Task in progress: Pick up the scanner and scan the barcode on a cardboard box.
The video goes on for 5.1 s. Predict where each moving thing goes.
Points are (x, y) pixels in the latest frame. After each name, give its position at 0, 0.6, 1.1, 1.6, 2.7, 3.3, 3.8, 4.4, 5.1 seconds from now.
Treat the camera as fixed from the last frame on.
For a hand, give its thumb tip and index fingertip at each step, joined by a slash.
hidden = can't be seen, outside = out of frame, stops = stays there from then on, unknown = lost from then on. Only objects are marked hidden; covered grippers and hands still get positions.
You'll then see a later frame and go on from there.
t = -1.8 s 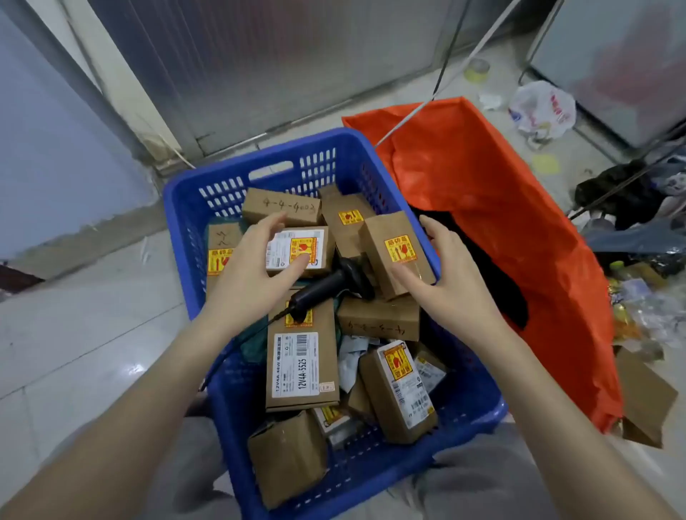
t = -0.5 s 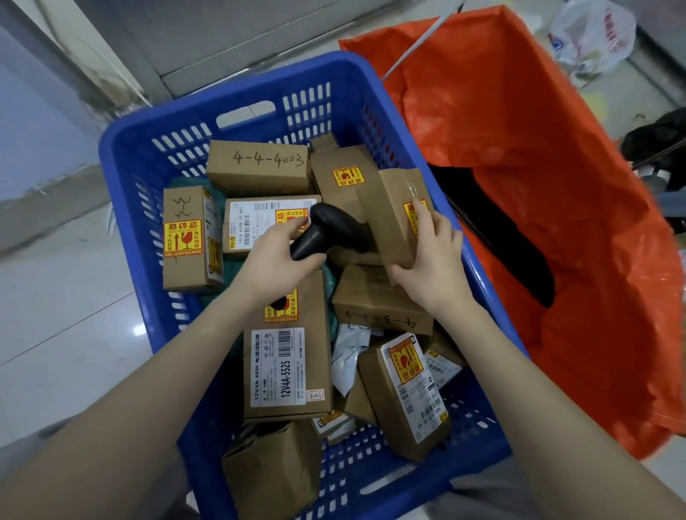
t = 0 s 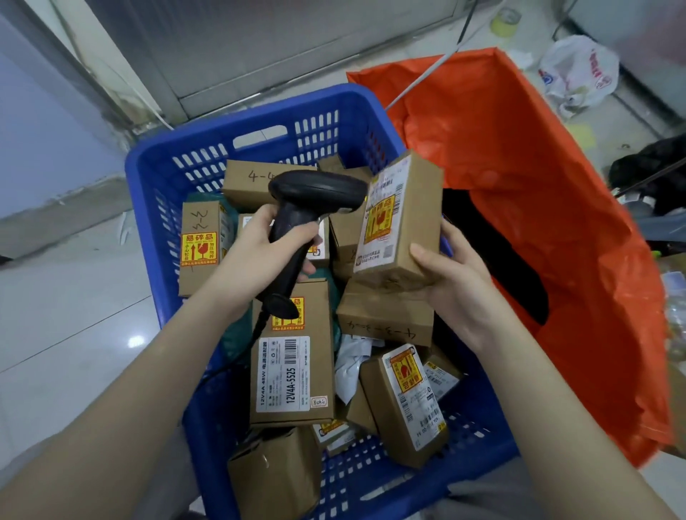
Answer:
black handheld barcode scanner: (299, 214) (312, 203) (297, 205) (306, 212) (307, 213) (305, 210) (302, 207) (300, 210) (296, 219)
brown cardboard box with fragile stickers: (399, 222) (385, 237) (398, 236) (400, 234) (400, 237) (400, 238) (400, 244) (382, 256) (382, 262)
left hand: (317, 223)/(307, 215) (331, 212)/(318, 185) (323, 215)/(317, 203) (335, 219)/(326, 211) (335, 218)/(328, 219) (333, 216)/(325, 222) (329, 210)/(322, 210) (324, 213)/(315, 205) (320, 221)/(305, 211)
right hand: (407, 252)/(418, 212) (389, 237)/(391, 228) (384, 234)/(411, 217) (381, 233)/(417, 218) (378, 237)/(416, 221) (381, 237)/(418, 219) (381, 237)/(411, 218) (373, 255)/(404, 228) (384, 281)/(389, 240)

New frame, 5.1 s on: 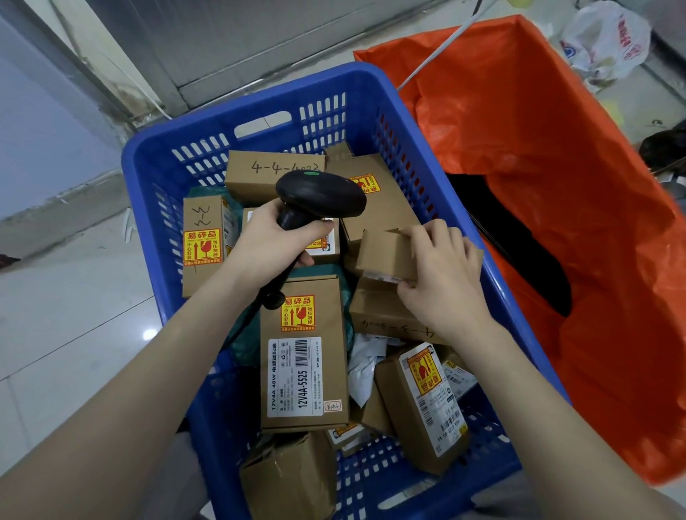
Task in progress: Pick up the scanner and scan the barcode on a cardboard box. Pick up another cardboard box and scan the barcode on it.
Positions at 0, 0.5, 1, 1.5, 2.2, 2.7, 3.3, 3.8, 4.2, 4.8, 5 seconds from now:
black handheld barcode scanner: (303, 213) (301, 211) (292, 211) (268, 253) (265, 287) (227, 229) (261, 182) (269, 186) (257, 173) (280, 186) (290, 196)
brown cardboard box with fragile stickers: (399, 257) (404, 279) (401, 278) (398, 284) stops
flat cardboard box labelled 12V4A-5525: (303, 353) (303, 353) (303, 353) (303, 353) (294, 355) (283, 309) (336, 223) (345, 212) (335, 183) (384, 180) (385, 179)
left hand: (329, 214)/(314, 204) (326, 215)/(311, 203) (319, 217)/(308, 213) (295, 260)/(282, 255) (288, 302)/(280, 301) (259, 234)/(249, 223) (297, 194)/(299, 186) (302, 191)/(311, 191) (291, 179)/(292, 174) (313, 193)/(309, 191) (320, 207)/(315, 206)
right hand: (401, 278)/(405, 233) (407, 301)/(394, 258) (381, 265)/(388, 237) (337, 297)/(336, 284) (312, 342)/(329, 305) (316, 293)/(333, 242) (369, 228)/(409, 181) (387, 207)/(386, 183) (368, 236)/(398, 202) (413, 198)/(434, 185) (414, 195)/(436, 182)

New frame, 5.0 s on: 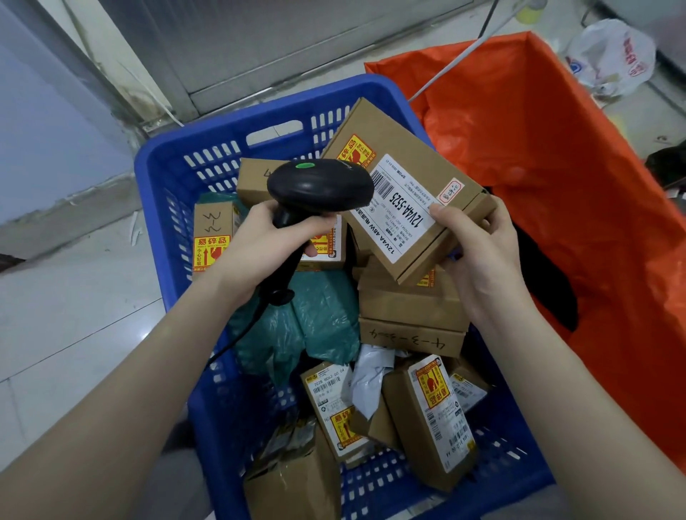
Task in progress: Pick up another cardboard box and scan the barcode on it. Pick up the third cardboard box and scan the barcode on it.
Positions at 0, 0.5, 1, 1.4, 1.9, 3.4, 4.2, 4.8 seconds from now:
black handheld barcode scanner: (304, 206) (302, 204) (303, 205) (300, 203) (300, 202) (276, 207) (290, 227) (276, 219)
flat cardboard box labelled 12V4A-5525: (402, 192) (404, 191) (405, 191) (404, 191) (406, 191) (344, 324) (309, 351) (305, 355)
left hand: (334, 217)/(328, 217) (333, 214)/(328, 218) (333, 216)/(327, 221) (329, 211)/(323, 219) (328, 211)/(321, 217) (304, 212)/(295, 207) (319, 233)/(308, 233) (306, 226)/(298, 219)
right hand: (429, 208)/(450, 196) (428, 207)/(455, 192) (427, 207)/(454, 192) (427, 207)/(454, 193) (429, 206)/(456, 192) (343, 271)/(358, 235) (336, 306)/(325, 260) (344, 276)/(340, 234)

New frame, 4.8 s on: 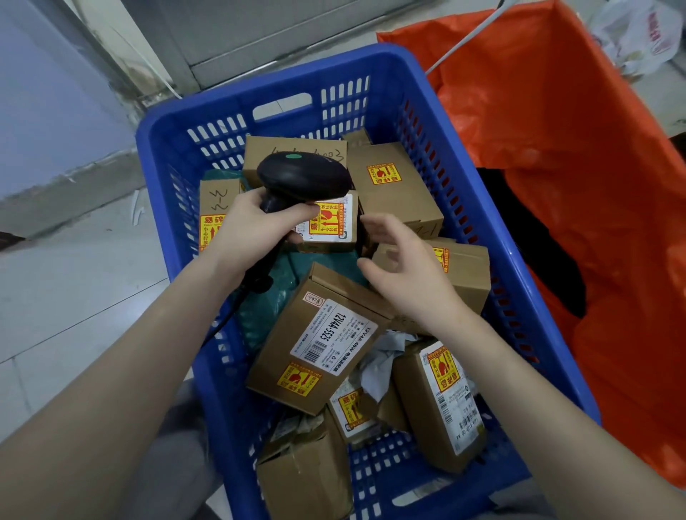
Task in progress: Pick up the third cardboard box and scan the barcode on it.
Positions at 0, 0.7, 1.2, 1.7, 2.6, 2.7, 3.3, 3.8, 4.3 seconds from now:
black handheld barcode scanner: (288, 195) (276, 194) (276, 180) (294, 165) (305, 170) (304, 168) (314, 162) (323, 170) (315, 161)
small cardboard box with white shipping label: (313, 220) (311, 218) (313, 222) (378, 207) (387, 205) (388, 206) (364, 257) (376, 254) (407, 212)
left hand: (320, 204)/(311, 196) (307, 201)/(293, 194) (306, 186)/(297, 181) (334, 172)/(318, 162) (348, 177)/(329, 167) (343, 179)/(327, 166) (353, 172)/(333, 158) (359, 180)/(343, 166) (349, 172)/(340, 159)
right hand: (358, 256)/(355, 213) (334, 243)/(343, 184) (327, 250)/(347, 186) (393, 250)/(434, 178) (425, 197)/(456, 184) (427, 197)/(454, 181) (387, 229)/(397, 209) (368, 241)/(397, 209) (406, 206)/(434, 189)

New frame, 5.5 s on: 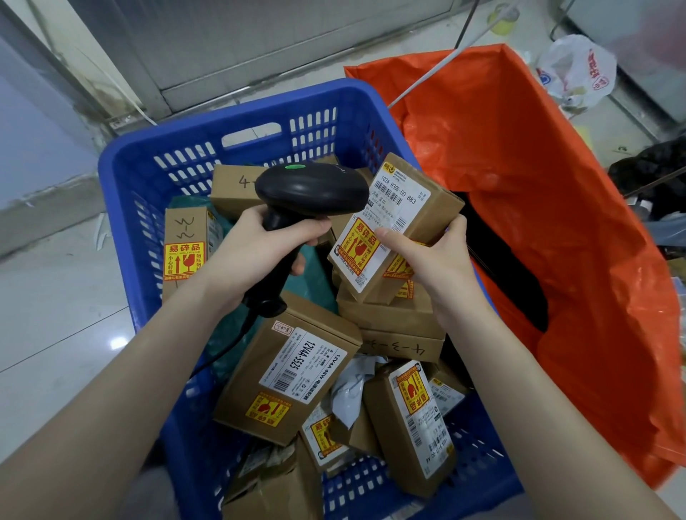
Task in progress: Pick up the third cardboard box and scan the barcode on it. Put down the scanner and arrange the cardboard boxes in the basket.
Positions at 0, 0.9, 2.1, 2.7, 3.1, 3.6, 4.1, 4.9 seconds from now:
black handheld barcode scanner: (297, 210) (296, 210) (287, 205) (271, 192) (260, 188) (246, 188) (254, 212) (341, 273)
small cardboard box with white shipping label: (392, 228) (390, 229) (386, 226) (342, 259) (331, 263) (314, 242) (294, 251) (286, 253)
left hand: (329, 220)/(321, 222) (331, 222)/(324, 227) (320, 218)/(316, 209) (310, 206)/(297, 197) (294, 217)/(282, 202) (281, 211)/(267, 197) (280, 233)/(274, 219) (356, 298)/(351, 248)
right hand: (380, 225)/(425, 202) (374, 228)/(422, 206) (389, 218)/(421, 206) (356, 230)/(362, 230) (341, 262)/(339, 221) (348, 235)/(348, 227) (319, 214)/(316, 219) (360, 246)/(376, 200)

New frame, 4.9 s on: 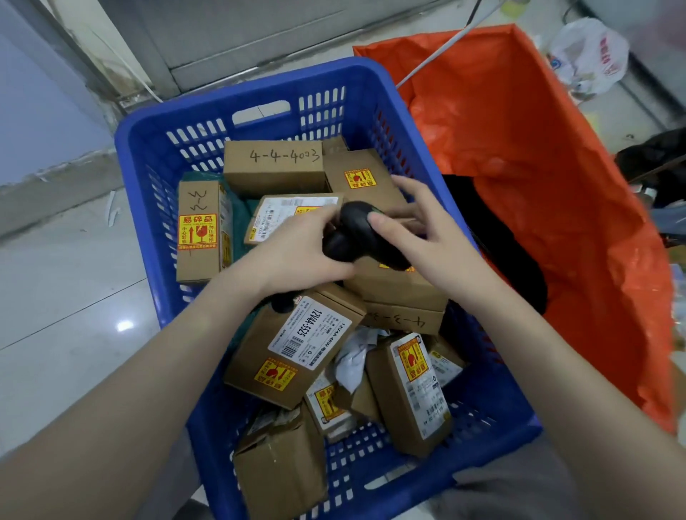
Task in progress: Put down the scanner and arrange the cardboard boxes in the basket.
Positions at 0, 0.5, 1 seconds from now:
black handheld barcode scanner: (348, 241) (360, 250) (358, 246)
left hand: (362, 265)/(359, 220) (370, 268)/(362, 233) (367, 264)/(351, 217)
right hand: (368, 213)/(383, 172) (367, 250)/(379, 241) (373, 244)/(379, 230)

